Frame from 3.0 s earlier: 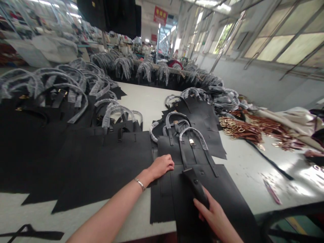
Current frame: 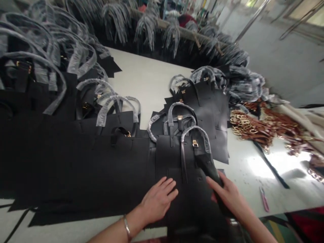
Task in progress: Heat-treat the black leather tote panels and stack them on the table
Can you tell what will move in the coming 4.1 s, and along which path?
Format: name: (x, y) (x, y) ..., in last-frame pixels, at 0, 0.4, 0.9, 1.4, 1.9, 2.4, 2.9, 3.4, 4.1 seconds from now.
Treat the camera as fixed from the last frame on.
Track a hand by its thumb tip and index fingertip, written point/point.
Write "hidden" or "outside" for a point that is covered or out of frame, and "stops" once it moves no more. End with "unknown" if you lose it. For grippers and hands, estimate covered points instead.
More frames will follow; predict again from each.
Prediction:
black handheld heat tool with hose: (214, 177) (218, 199) (209, 201) (214, 195) (224, 218) (214, 218) (197, 209) (197, 203) (204, 187)
black leather tote panel with wrapped handle: (197, 204) (197, 204) (197, 204) (197, 204) (196, 208) (192, 211) (189, 212) (188, 211) (182, 199)
left hand: (172, 201)/(179, 192) (184, 201)/(188, 189) (184, 200)/(182, 187) (178, 181)/(186, 177) (185, 188)/(183, 185) (186, 175)/(186, 179) (175, 175)/(183, 169) (173, 174)/(176, 169) (171, 168)/(172, 163)
right hand: (205, 179)/(206, 170) (212, 197)/(210, 191) (205, 205)/(204, 190) (208, 199)/(212, 185) (220, 222)/(223, 209) (210, 223)/(213, 206) (195, 214)/(194, 196) (193, 202)/(190, 189) (201, 188)/(204, 176)

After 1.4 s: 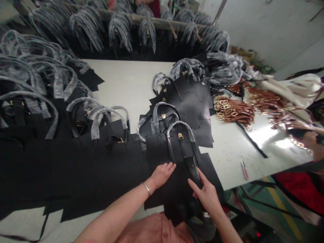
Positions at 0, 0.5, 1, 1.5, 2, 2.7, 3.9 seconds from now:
black handheld heat tool with hose: (195, 175) (204, 190) (196, 192) (183, 188) (182, 183) (187, 171) (215, 200)
black leather tote panel with wrapped handle: (185, 189) (185, 188) (181, 190) (177, 191) (176, 190) (172, 183) (169, 173)
left hand: (169, 170)/(175, 166) (175, 174)/(174, 172) (175, 164)/(176, 167) (166, 166)/(171, 160) (164, 166)/(165, 161) (162, 161)/(163, 157) (177, 174)/(181, 163)
right hand: (189, 179)/(195, 168) (198, 193)/(205, 184) (191, 196)/(197, 184) (179, 192)/(181, 179) (178, 184)/(178, 174) (183, 172)/(188, 163) (211, 198)/(212, 194)

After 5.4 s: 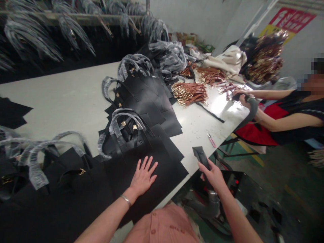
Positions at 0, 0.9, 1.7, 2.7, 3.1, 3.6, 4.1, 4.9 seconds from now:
black handheld heat tool with hose: (204, 163) (200, 185) (197, 176) (180, 159) (180, 156) (171, 164) (160, 161) (164, 157)
left hand: (157, 176)/(158, 164) (182, 157)/(181, 160) (181, 151)/(184, 151) (178, 177)/(179, 167) (177, 177)/(179, 166) (165, 179)/(166, 170) (164, 179)/(166, 172) (143, 150)/(148, 147)
right hand: (198, 163)/(200, 158) (196, 188)/(201, 182) (192, 179)/(196, 171) (172, 156)/(174, 158) (172, 152)/(175, 155) (166, 165)/(166, 160) (155, 164)/(157, 155) (160, 162)/(165, 152)

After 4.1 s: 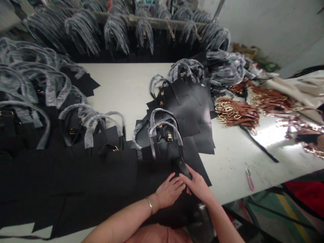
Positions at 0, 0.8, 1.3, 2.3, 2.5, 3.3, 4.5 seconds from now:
black handheld heat tool with hose: (185, 174) (190, 171) (191, 181) (180, 180) (181, 177) (176, 179) (192, 189)
black leather tote panel with wrapped handle: (170, 191) (170, 191) (170, 191) (162, 192) (162, 192) (164, 190) (160, 184)
left hand: (181, 194)/(185, 187) (170, 153)/(175, 152) (168, 140)/(167, 144) (160, 159)/(163, 168) unknown
right hand: (181, 175)/(182, 165) (186, 175)/(192, 166) (186, 189)/(192, 176) (175, 186)/(174, 172) (177, 181)/(176, 168) (174, 186)/(175, 170) (188, 196)/(192, 181)

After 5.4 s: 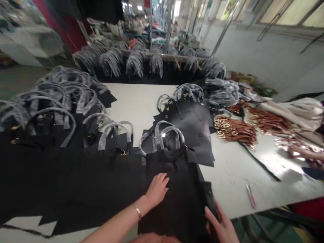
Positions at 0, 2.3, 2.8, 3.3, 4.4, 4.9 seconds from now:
black handheld heat tool with hose: (211, 201) hidden hidden (191, 184) hidden hidden
black leather tote panel with wrapped handle: (170, 197) hidden hidden (173, 190) stops

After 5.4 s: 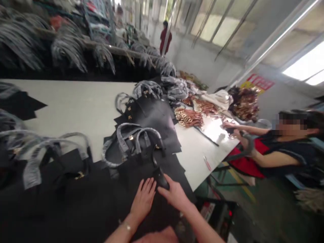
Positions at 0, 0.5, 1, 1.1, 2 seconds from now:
black handheld heat tool with hose: (163, 180) (155, 187) (155, 187) (150, 187) (178, 174)
left hand: (152, 194)/(157, 185) (147, 205)/(152, 199) unknown
right hand: (162, 190)/(162, 178) (149, 191)/(150, 183) (149, 195)/(153, 187) (146, 194)/(151, 182) (173, 175)/(179, 168)

